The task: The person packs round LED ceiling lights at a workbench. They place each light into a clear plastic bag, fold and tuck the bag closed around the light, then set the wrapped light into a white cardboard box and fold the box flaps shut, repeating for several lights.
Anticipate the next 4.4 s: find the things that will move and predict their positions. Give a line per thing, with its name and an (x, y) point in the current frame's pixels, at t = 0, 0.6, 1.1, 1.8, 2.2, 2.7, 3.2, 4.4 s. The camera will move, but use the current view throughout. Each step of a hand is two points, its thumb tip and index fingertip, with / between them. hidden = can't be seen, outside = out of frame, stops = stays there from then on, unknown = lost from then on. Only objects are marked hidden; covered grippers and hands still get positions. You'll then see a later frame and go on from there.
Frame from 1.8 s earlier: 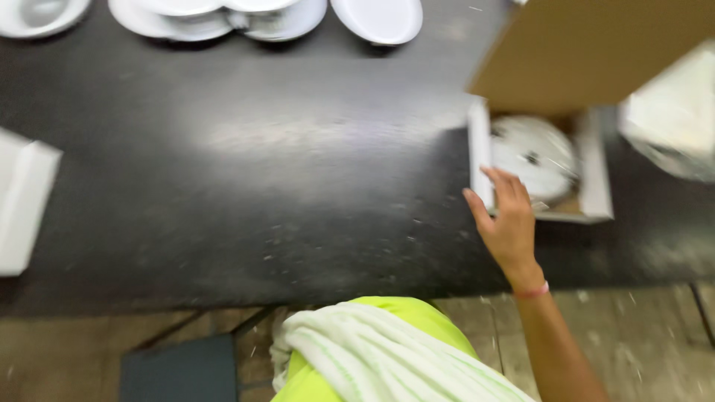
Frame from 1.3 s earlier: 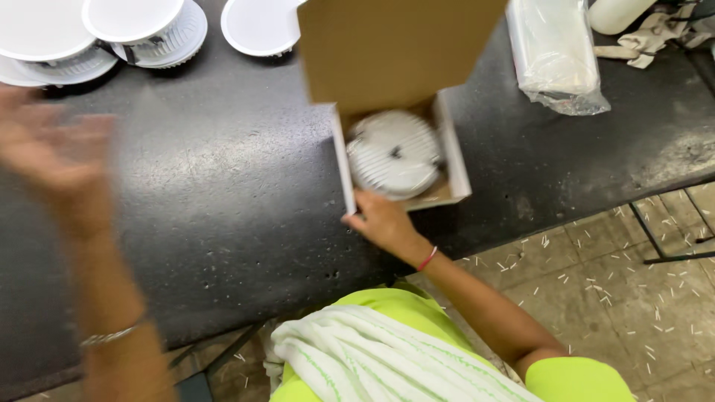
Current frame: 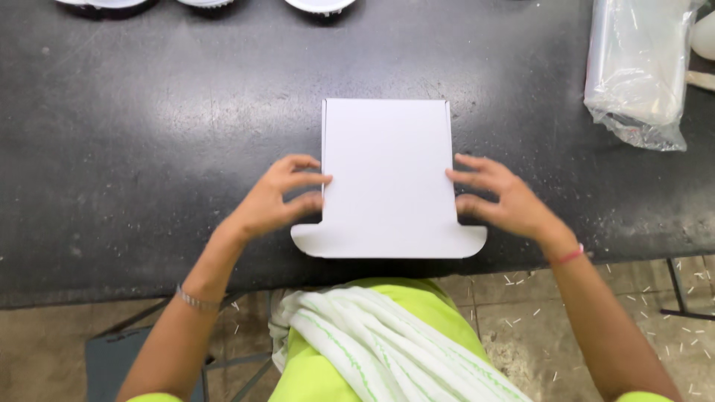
white cardboard box: (388, 176) (392, 155) (393, 67) (398, 56) (399, 56) (398, 58) (400, 61) (340, 166)
left hand: (318, 205)/(326, 176) (331, 210)/(323, 159) (324, 32)/(304, 16) outside outside (310, 25)/outside (304, 25)/outside (316, 203)/(317, 183)
right hand: (459, 210)/(451, 171) (467, 207)/(470, 153) (497, 42)/(506, 15) outside (514, 4)/outside (512, 21)/outside (506, 23)/(512, 2) (397, 208)/(403, 175)

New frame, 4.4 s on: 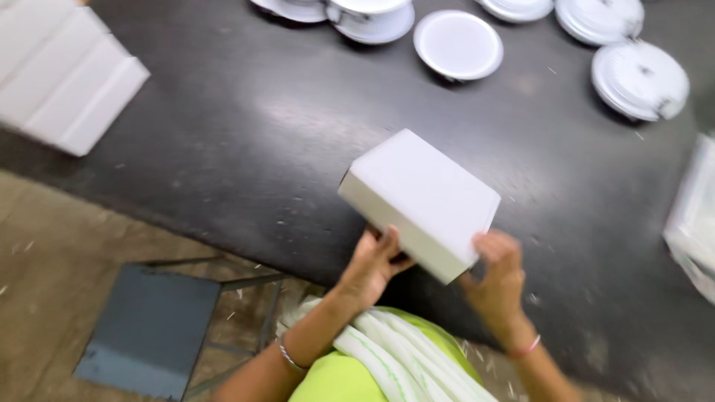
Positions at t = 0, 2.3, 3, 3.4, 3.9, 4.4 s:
pack of clear plastic bags: (695, 218) (695, 218) (695, 218) outside outside outside
right hand: (455, 262)/(478, 234) (483, 302)/(481, 292) (657, 249)/(649, 237) (660, 239)/(664, 234) (666, 236)/(672, 234) (648, 241)/(642, 243)

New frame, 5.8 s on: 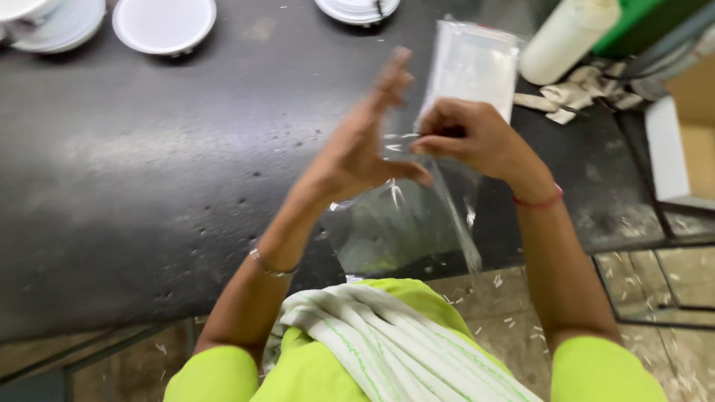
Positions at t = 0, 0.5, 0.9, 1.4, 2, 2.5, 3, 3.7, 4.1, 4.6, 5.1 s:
round white LED light: (164, 22) (164, 22) (164, 22) (164, 22) (164, 22) (164, 22) (180, 11) (208, 8) (330, 148) (302, 177) (223, 176)
clear plastic bag: (402, 212) (276, 193) (213, 182) (196, 213) (109, 152) (76, 185) (115, 173) (124, 175) (168, 156) (192, 163) (163, 170)
left hand: (414, 154)/(380, 55) (260, 126)/(243, 109) (150, 120)/(152, 117) (79, 156)/(107, 165) (1, 138)/(31, 136) (149, 217)/(141, 191) (179, 210)/(177, 184) (203, 199)/(195, 171) (239, 191)/(229, 149) (255, 205)/(256, 158) (237, 201)/(236, 161)
right hand: (423, 145)/(430, 132) (318, 132)/(321, 126) (275, 116)/(280, 112) (234, 122)/(234, 126) (157, 68)/(109, 66) (194, 103)/(181, 95) (205, 53)/(191, 33) outside (387, 127)/(376, 124) (352, 175)/(343, 172) (279, 170)/(271, 166)

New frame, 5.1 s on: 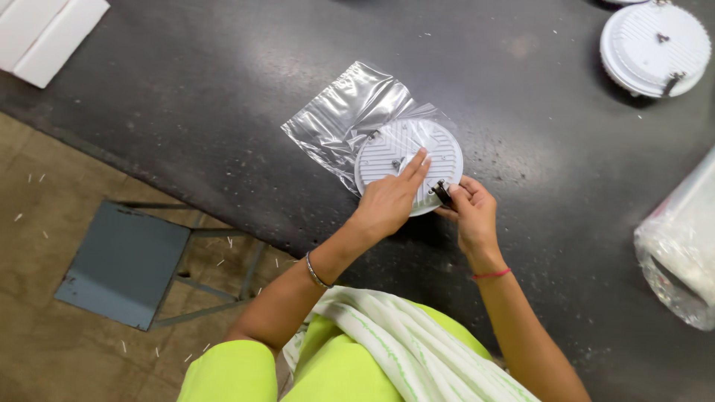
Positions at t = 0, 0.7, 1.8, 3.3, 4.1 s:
round white LED light: (409, 166) (363, 132) (378, 165) (478, 305) (470, 298)
clear plastic bag: (363, 132) (363, 128) (393, 156) (466, 282) (453, 282)
left hand: (403, 193)/(425, 158) (389, 217)/(427, 176) (348, 125)/(354, 135) (468, 299)/(484, 260) (452, 244)/(482, 258)
right hand: (455, 186)/(447, 177) (409, 158)/(404, 147) (533, 159)/(518, 153) (485, 243)/(473, 249) (485, 253)/(475, 256)

